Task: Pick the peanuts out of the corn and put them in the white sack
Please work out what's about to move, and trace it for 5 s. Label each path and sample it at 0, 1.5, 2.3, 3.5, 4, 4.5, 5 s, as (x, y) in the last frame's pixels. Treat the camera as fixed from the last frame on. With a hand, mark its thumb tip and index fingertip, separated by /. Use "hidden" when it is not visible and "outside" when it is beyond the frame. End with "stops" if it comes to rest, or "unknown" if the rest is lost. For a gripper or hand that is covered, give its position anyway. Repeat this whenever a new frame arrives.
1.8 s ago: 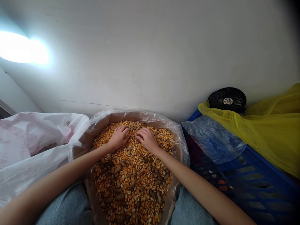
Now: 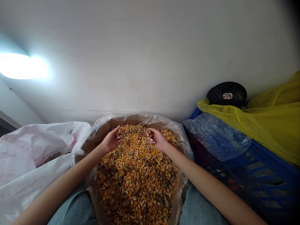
handful of peanuts: (119, 136) (118, 137) hidden hidden hidden (106, 142) (110, 142)
handful of peanuts: (150, 134) hidden (144, 142) hidden (142, 142) (143, 151) (150, 150)
left hand: (120, 127)/(121, 130) (120, 130)/(122, 132) (126, 138)/(121, 143) (118, 137)/(115, 142) (121, 156)/(116, 156) (110, 137)/(113, 138) (128, 165)/(128, 164)
right hand: (149, 128)/(148, 133) (140, 138)/(142, 139) (138, 134)/(139, 141) (132, 161)/(130, 158) (138, 133)/(137, 138) (140, 156)/(142, 157) (140, 147)/(143, 150)

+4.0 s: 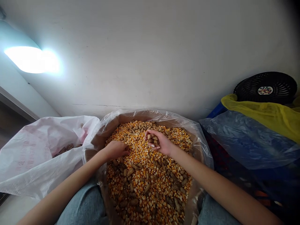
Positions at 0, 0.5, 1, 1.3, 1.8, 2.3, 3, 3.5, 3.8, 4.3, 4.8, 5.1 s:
handful of peanuts: hidden (116, 138) (119, 138) (121, 139) (124, 139) (124, 137) (124, 135) hidden hidden hidden hidden hidden
handful of peanuts: (153, 141) (153, 150) (161, 149) (164, 136) (164, 140) (162, 148) (161, 158) (158, 149) (104, 112) hidden hidden hidden
left hand: (130, 153)/(125, 152) (120, 133)/(122, 135) (138, 163)/(137, 162) (142, 166)/(142, 166) (126, 131)/(129, 132) (138, 163)/(139, 163) (127, 137)/(129, 136) (52, 145)/(43, 133) (37, 203)/(37, 187) (44, 199)/(50, 185) (118, 158)/(114, 162) (117, 165)/(112, 164)
right hand: (149, 131)/(148, 136) (150, 155)/(152, 156) (151, 146)/(153, 149) (161, 132)/(157, 132) (160, 127)/(161, 136) (158, 166)/(163, 169) (152, 156)/(158, 163) (150, 143)/(152, 148) (100, 110)/(101, 114) (119, 152)/(119, 154) (121, 170)/(120, 165) (125, 156)/(123, 155)

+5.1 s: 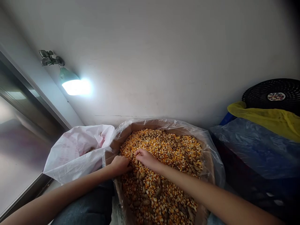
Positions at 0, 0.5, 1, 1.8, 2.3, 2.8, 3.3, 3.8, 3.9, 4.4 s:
handful of peanuts: hidden (130, 163) (129, 159) (128, 159) (128, 159) (128, 155) (126, 153) (123, 152) (123, 154) hidden
handful of peanuts: (137, 156) (140, 157) (142, 158) (145, 159) (147, 160) (148, 158) (149, 155) (150, 157) stops
left hand: (131, 167)/(127, 166) (130, 169)/(129, 167) (131, 165)/(130, 164) (129, 177)/(130, 173) (129, 157)/(133, 161) (134, 158)/(134, 159) (133, 176)/(134, 175) (125, 147)/(127, 149) (127, 147)/(128, 152) (136, 182)/(135, 178)
right hand: (138, 158)/(136, 157) (134, 166)/(132, 161) (138, 153)/(138, 156) (143, 177)/(143, 175) (139, 153)/(143, 160) (141, 179)/(140, 179) (145, 148)/(143, 154) (140, 182)/(142, 181) (140, 182)/(142, 182) (142, 151)/(143, 158)

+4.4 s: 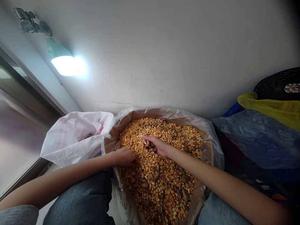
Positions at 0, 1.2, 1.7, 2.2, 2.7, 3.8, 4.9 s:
handful of peanuts: (150, 146) (143, 148) (145, 150) (147, 151) hidden (89, 118) hidden
left hand: (134, 167)/(133, 163) (133, 158)/(128, 159) (134, 156)/(130, 161) (133, 139)/(130, 146) (129, 171)/(129, 169) (129, 152)/(132, 147) (130, 125)/(132, 125)
right hand: (142, 139)/(143, 146) (137, 152)/(139, 155) (135, 170)/(136, 169) (138, 146)/(138, 150) (143, 176)/(144, 178) (89, 107)/(94, 99) (143, 142)/(143, 141)

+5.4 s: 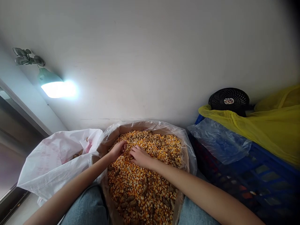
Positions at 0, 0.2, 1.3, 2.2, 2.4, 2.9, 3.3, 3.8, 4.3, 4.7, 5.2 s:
left hand: (127, 140)/(127, 145) (135, 137)/(134, 137) (139, 127)/(140, 134) (137, 125)/(138, 131) (135, 124)/(136, 131) (140, 136)/(138, 137) (134, 124)/(136, 129) (141, 138)/(139, 137) (139, 129)/(137, 132) (140, 125)/(140, 130) (144, 137)/(143, 136)
right hand: (131, 161)/(130, 157) (144, 141)/(143, 140) (155, 129)/(153, 131) (156, 127)/(154, 131) (150, 132)/(153, 136) (153, 129)/(152, 131) (148, 135)/(149, 137) (150, 132)/(151, 134) (157, 126)/(156, 128) (149, 140)/(146, 138) (157, 124)/(156, 129)

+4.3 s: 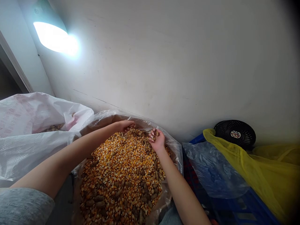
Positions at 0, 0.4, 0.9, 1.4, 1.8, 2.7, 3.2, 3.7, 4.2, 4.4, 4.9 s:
handful of peanuts: (130, 127) (131, 126) (132, 124) (133, 123) (137, 123) (132, 122) (130, 122) hidden hidden hidden (131, 120)
left hand: (135, 125)/(132, 127) (138, 122)/(135, 126) (137, 135)/(136, 134) (137, 118)/(135, 120) (140, 115)/(140, 120) (135, 135)/(138, 131) (135, 125)/(132, 127) (134, 134)/(134, 131) (134, 133)/(134, 131) (133, 132)/(133, 131) (133, 123)/(132, 122)
right hand: (156, 130)/(154, 131) (140, 140)/(138, 137) (156, 128)/(152, 132) (145, 135)/(146, 138) (151, 130)/(149, 134) (155, 128)/(151, 130) (146, 143)/(149, 143) (144, 144)/(148, 147) (144, 142)/(146, 144) (144, 141)/(145, 143) (144, 139)/(145, 140)

